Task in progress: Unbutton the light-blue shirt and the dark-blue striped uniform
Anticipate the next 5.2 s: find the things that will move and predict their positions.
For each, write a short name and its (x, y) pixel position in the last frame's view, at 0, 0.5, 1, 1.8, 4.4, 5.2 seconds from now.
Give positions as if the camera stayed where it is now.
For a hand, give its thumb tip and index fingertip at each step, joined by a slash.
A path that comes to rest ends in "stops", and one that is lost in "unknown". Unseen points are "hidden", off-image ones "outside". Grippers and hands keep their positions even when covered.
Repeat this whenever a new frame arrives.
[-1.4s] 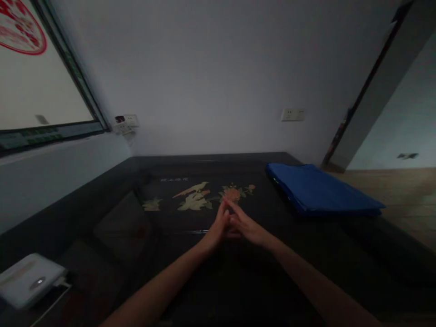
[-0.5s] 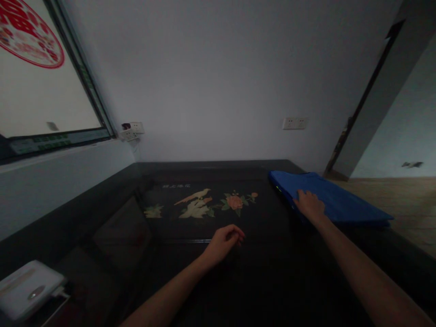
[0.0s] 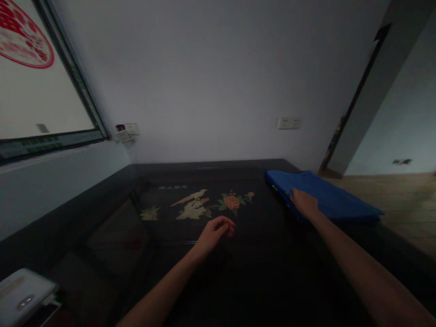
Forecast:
light-blue shirt with reflective stripe: (320, 194) (308, 188) (287, 228) (240, 221) (233, 244) (228, 252)
left hand: (232, 224)/(233, 227) (233, 220)/(235, 222) (227, 205)/(240, 212) (205, 199)/(203, 191) (112, 218)/(113, 208) (201, 202)/(195, 195)
right hand: (291, 196)/(292, 194) (301, 171)/(297, 168) (248, 233)/(240, 224) (268, 243)/(262, 229) (345, 236)/(337, 230) (255, 204)/(259, 196)

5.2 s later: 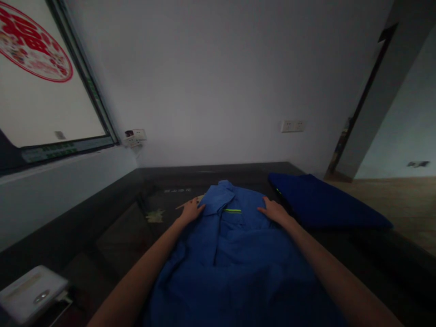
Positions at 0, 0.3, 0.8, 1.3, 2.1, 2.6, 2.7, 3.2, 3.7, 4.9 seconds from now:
light-blue shirt with reflective stripe: (230, 254) (230, 253) (231, 249) (228, 251) (210, 240) (212, 242) (212, 242) (210, 244) (221, 245) (215, 241)
left hand: (204, 205)/(198, 198) (205, 208)/(203, 199) (187, 202)/(183, 192) (197, 283)/(198, 258) (203, 205)/(199, 200) (210, 251)/(210, 230) (206, 247)/(206, 226) unknown
right hand: (258, 207)/(262, 199) (257, 212)/(252, 201) (285, 208)/(280, 207) (301, 274)/(287, 251) (220, 243)/(214, 241) (269, 208)/(265, 200) (273, 210)/(267, 204) (273, 207)/(265, 200) (324, 254)/(314, 246) (261, 225)/(260, 217)

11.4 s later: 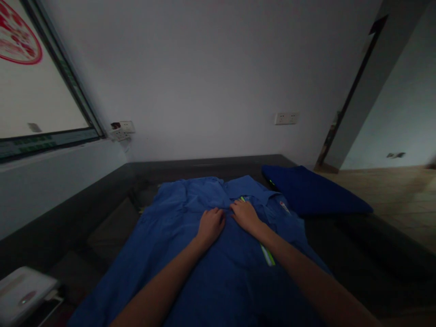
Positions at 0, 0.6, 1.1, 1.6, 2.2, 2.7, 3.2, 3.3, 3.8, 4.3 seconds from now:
left hand: (224, 218)/(224, 218) (225, 216)/(224, 215) (227, 216)/(225, 218) (226, 219)/(223, 221) (225, 214)/(225, 218) (224, 215)/(225, 219) (223, 215)/(223, 217) (223, 215)/(223, 217) (224, 213)/(225, 217) (222, 213)/(225, 205)

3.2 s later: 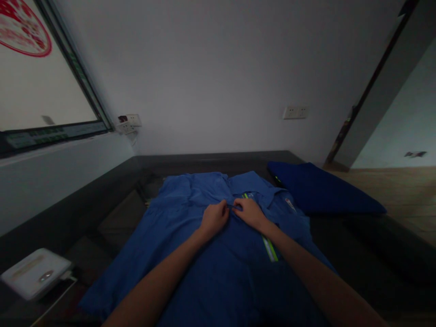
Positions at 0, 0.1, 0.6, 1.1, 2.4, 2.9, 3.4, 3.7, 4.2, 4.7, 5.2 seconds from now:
light-blue shirt with reflective stripe: (218, 231) (218, 231) (219, 231) (219, 232) (222, 233) (224, 233) (225, 235) stops
left hand: (227, 209)/(227, 211) (227, 209)/(227, 212) (227, 207)/(228, 211) (226, 207)/(229, 199) (228, 222)/(232, 216) (220, 212)/(224, 210) (227, 218)/(228, 219) (229, 216)/(229, 219) (230, 218)/(231, 214) (230, 218)/(232, 214) (230, 217)/(229, 219)
right hand: (234, 209)/(233, 211) (232, 209)/(232, 211) (233, 207)/(232, 206) (234, 207)/(231, 206) (275, 217)/(272, 218) (238, 218)/(232, 215) (233, 219)/(231, 217) stops

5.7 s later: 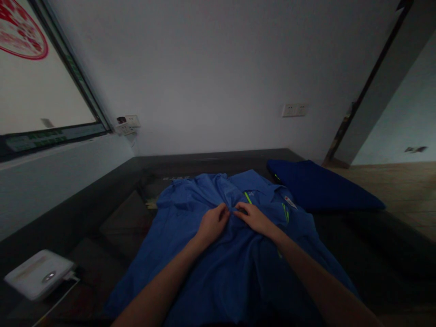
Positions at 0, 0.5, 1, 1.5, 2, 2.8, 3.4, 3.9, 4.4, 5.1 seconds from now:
left hand: (228, 213)/(228, 217) (229, 213)/(230, 216) (228, 214)/(228, 216) (228, 213)/(230, 202) (217, 207)/(222, 203) (221, 218)/(219, 215) (224, 216)/(225, 210) (224, 213)/(226, 213) stops
right hand: (233, 212)/(235, 216) (237, 210)/(234, 210) (234, 213)/(229, 213) (235, 211)/(232, 211) (242, 212)/(240, 211) (246, 206)/(243, 204) (229, 216)/(231, 215) (230, 215)/(229, 215) stops

